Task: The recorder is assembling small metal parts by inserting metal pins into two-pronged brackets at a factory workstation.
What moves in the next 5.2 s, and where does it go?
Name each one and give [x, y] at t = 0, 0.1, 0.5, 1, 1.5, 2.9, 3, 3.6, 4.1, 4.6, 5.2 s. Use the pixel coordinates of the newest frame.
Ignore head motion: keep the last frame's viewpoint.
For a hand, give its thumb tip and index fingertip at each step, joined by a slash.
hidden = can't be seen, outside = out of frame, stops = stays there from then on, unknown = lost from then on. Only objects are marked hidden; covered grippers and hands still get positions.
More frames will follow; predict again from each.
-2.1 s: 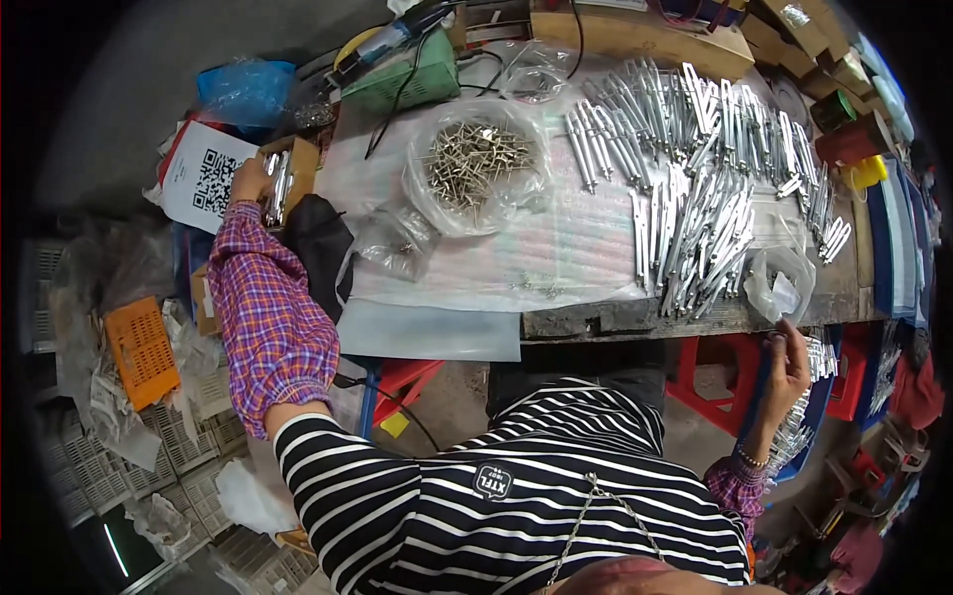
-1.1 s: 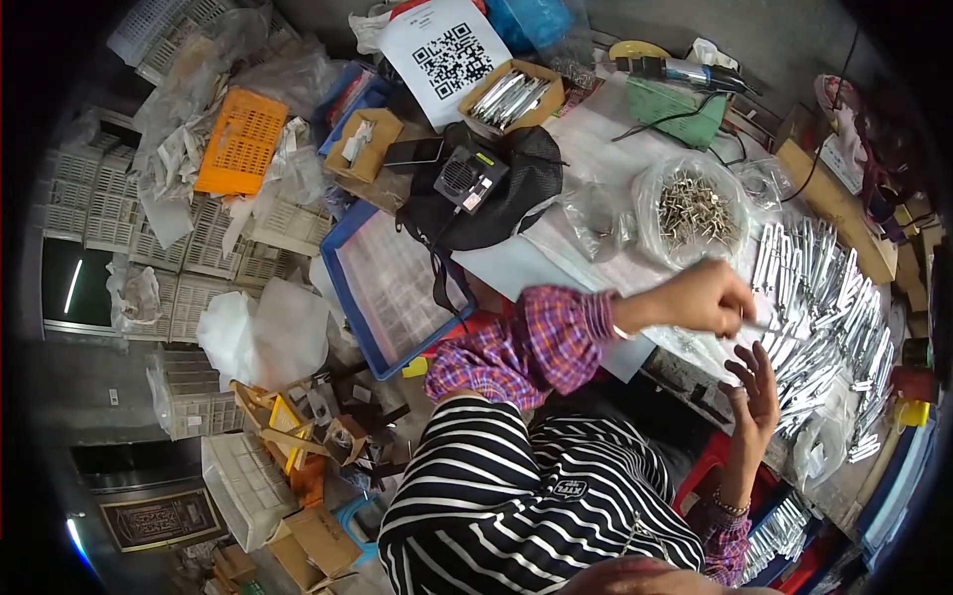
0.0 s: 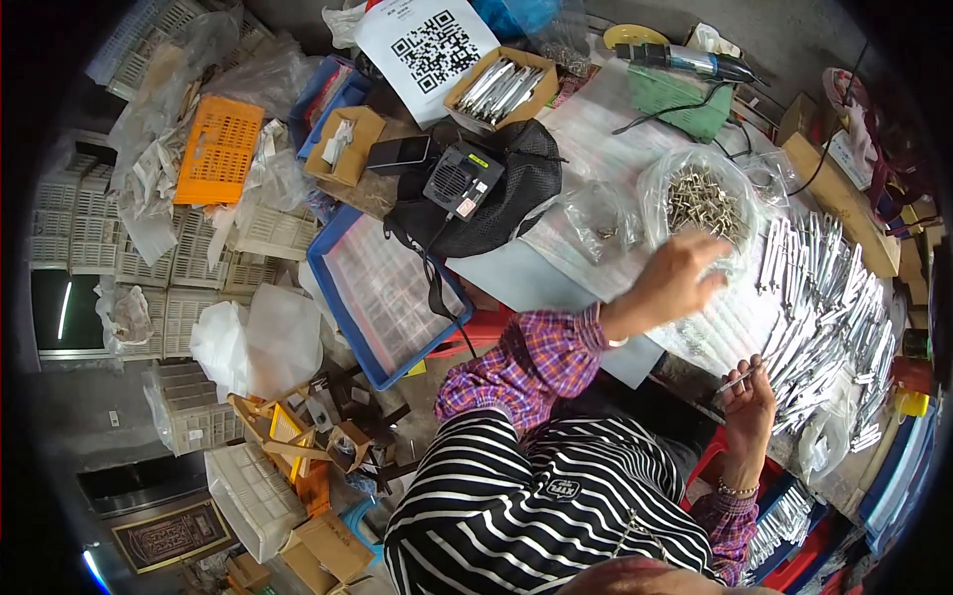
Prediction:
silver two-pronged metal bracket: [739, 379] [738, 379] [744, 326] [732, 263] [730, 261] [697, 273] [698, 275] [727, 329] [700, 345] [671, 327] [669, 328]
clear plastic bag of metal pins: [700, 208] [700, 208] [700, 208] [701, 210] [706, 209] [714, 218] stops
left hand: [722, 280]/[728, 254] [709, 233]/[711, 199] [685, 191]/[686, 159] [678, 173]/[681, 163] [683, 170]/[686, 148] [667, 207]/[664, 174] [670, 207]/[667, 174] [592, 238]/[598, 230] [597, 231]/[602, 217] [580, 224]/[579, 217] [575, 215]/[573, 203]
right hand: [761, 369]/[755, 359] [758, 364]/[750, 355] [745, 326]/[734, 323] [730, 284]/[741, 260] [732, 281]/[738, 261] [695, 281]/[700, 268] [697, 281]/[703, 273] [723, 349]/[711, 347] [708, 363]/[714, 351] [679, 339]/[684, 342] [678, 337]/[682, 338]

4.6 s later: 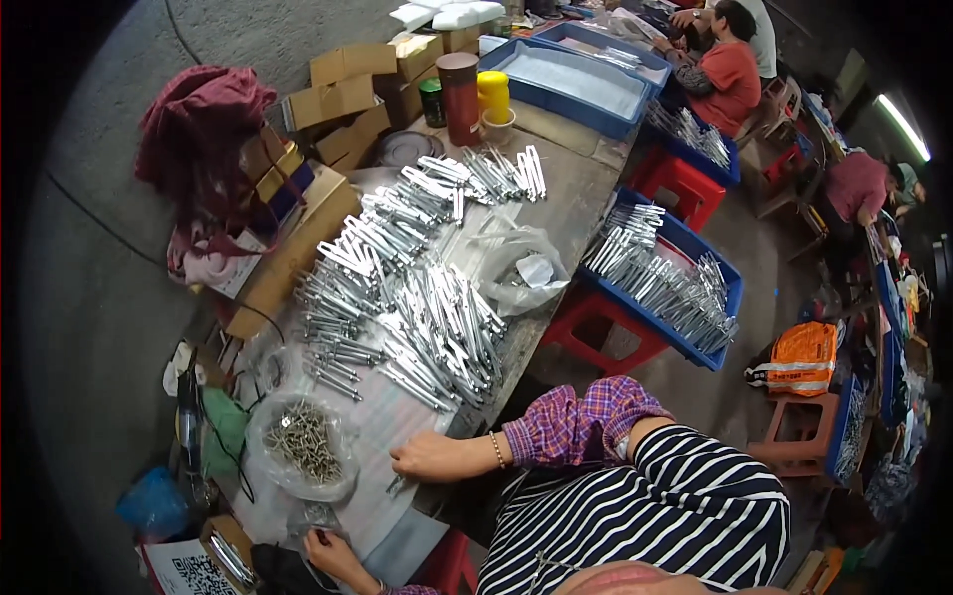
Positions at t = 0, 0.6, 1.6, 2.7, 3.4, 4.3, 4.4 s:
silver two-pronged metal bracket: [398, 482] [399, 482] [397, 480] [416, 443] [450, 431] stops
left hand: [325, 533]/[319, 533] [321, 531]/[312, 531] [305, 528]/[300, 529] [310, 536]/[302, 531] [401, 474]/[397, 468] [417, 469]/[413, 462] [418, 470]/[414, 463]
right hand: [409, 471]/[413, 466] [408, 472]/[411, 466] [405, 468]/[407, 461] [424, 462]/[425, 464] [445, 451]/[440, 454] stops

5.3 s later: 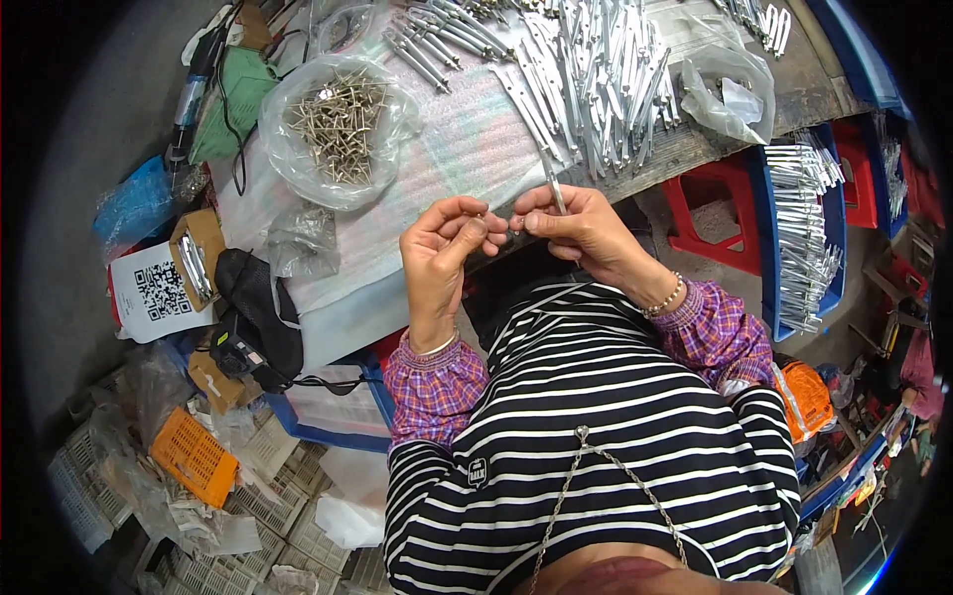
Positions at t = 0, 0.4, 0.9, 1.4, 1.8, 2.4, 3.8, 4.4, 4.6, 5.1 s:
small metal pin: [487, 223] [494, 221] [509, 226] [515, 228] [518, 232] [518, 228] [540, 219] [530, 222] [520, 218] [506, 216]
left hand: [481, 221]/[483, 205] [494, 227]/[486, 215] [511, 233]/[499, 221] [509, 239]/[505, 226] [510, 240]/[508, 229] [513, 236]/[511, 223] [526, 223]/[523, 212] [516, 227]/[515, 217] [506, 225]/[505, 215] [490, 220]/[488, 210]
right hand: [530, 220]/[521, 211] [526, 221]/[516, 212] [522, 227]/[515, 218] [525, 226]/[518, 214] [526, 229]/[519, 215] [529, 226]/[522, 214] [543, 210]/[540, 199] [536, 212]/[531, 205] [536, 207]/[522, 203] [540, 204]/[514, 200]

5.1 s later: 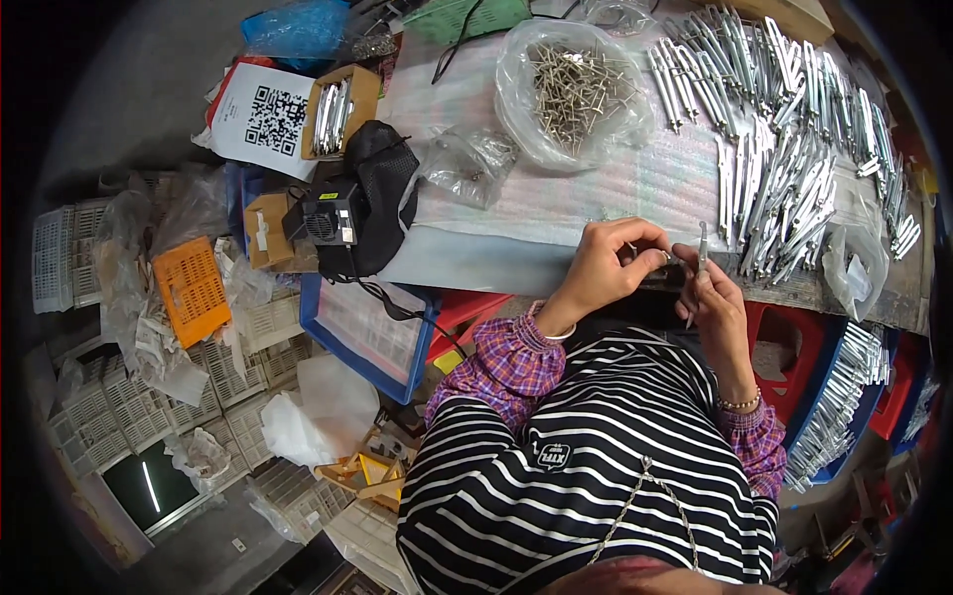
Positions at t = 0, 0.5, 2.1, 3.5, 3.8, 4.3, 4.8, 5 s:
silver two-pronged metal bracket: [700, 269] [690, 266] [680, 277] [657, 302] [658, 301] [662, 293] [660, 285] [658, 285]
small metal pin: [673, 260] [670, 263] [671, 274] [659, 296] [660, 294] [663, 288] [661, 282] [658, 282]
left hand: [660, 256]/[662, 246] [658, 257]/[664, 248] [669, 268]/[674, 259] [654, 291]/[660, 288] [656, 287]/[661, 284] [652, 284]/[658, 281] [653, 293]/[661, 273] [652, 292]/[659, 274]
right hand: [702, 269]/[678, 251] [693, 280]/[684, 262] [685, 297]/[694, 275] [674, 310]/[686, 297] [674, 308]/[686, 297] [677, 304]/[688, 291] stops

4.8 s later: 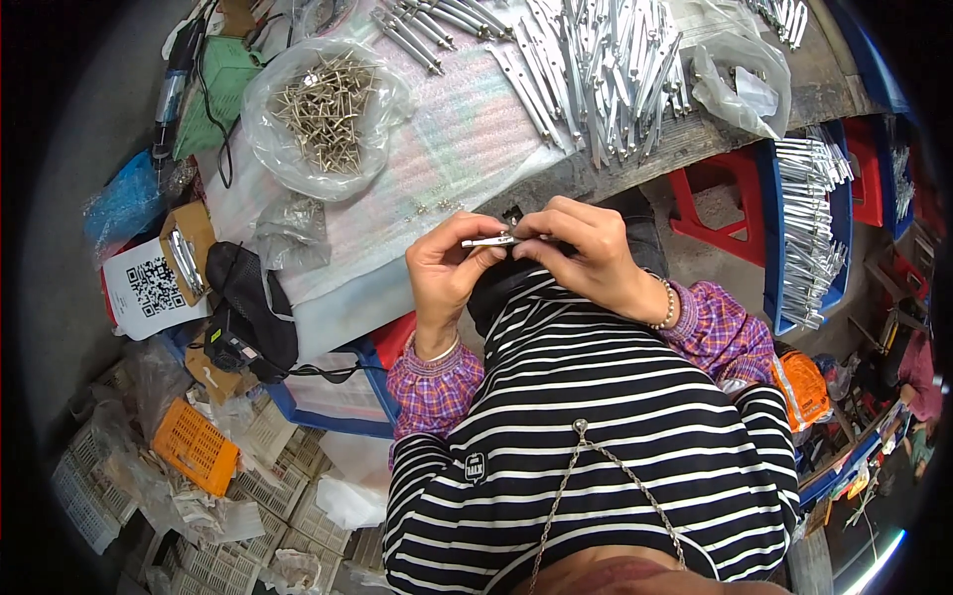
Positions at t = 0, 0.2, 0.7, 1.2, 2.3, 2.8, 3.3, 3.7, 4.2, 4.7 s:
silver two-pronged metal bracket: [502, 241] [501, 243] [497, 260] [497, 248] [485, 238] [489, 238] [490, 236] [494, 237] [499, 255] [497, 261]
small metal pin: [505, 235] [502, 237] [497, 253] [499, 242] hidden hidden hidden hidden [501, 246] [497, 252]
right hand: [525, 249]/[526, 229] [522, 250]/[525, 231] [520, 266]/[522, 247] [520, 258]/[522, 239] [504, 251]/[509, 236] [506, 252]/[511, 238] [506, 250]/[509, 239] [511, 254]/[512, 246] [524, 255]/[526, 242] [524, 264]/[525, 249]

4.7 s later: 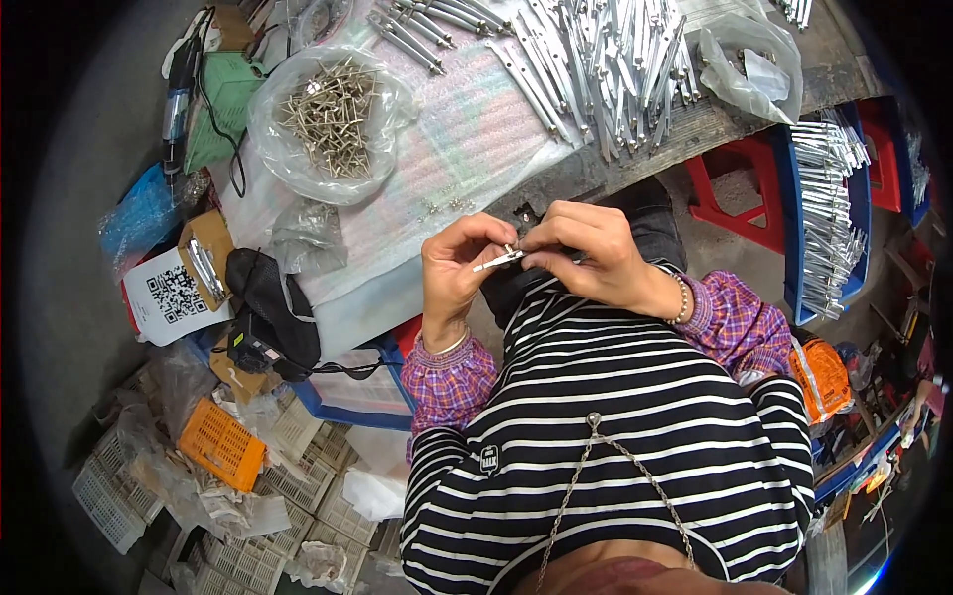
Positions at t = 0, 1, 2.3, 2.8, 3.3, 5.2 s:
silver two-pronged metal bracket: [509, 259] [510, 255] [507, 236] [518, 232] [517, 248] [519, 238]
small metal pin: [509, 250] [505, 248] hidden hidden [518, 240] [522, 232]
left hand: [510, 248]/[509, 242] [497, 241]/[504, 242] [497, 219]/[506, 213] [506, 232]/[520, 220] [514, 232]/[520, 228] [527, 244]/[517, 224]
right hand: [536, 261]/[535, 246] [532, 256]/[531, 238] [539, 246]/[537, 224] stops

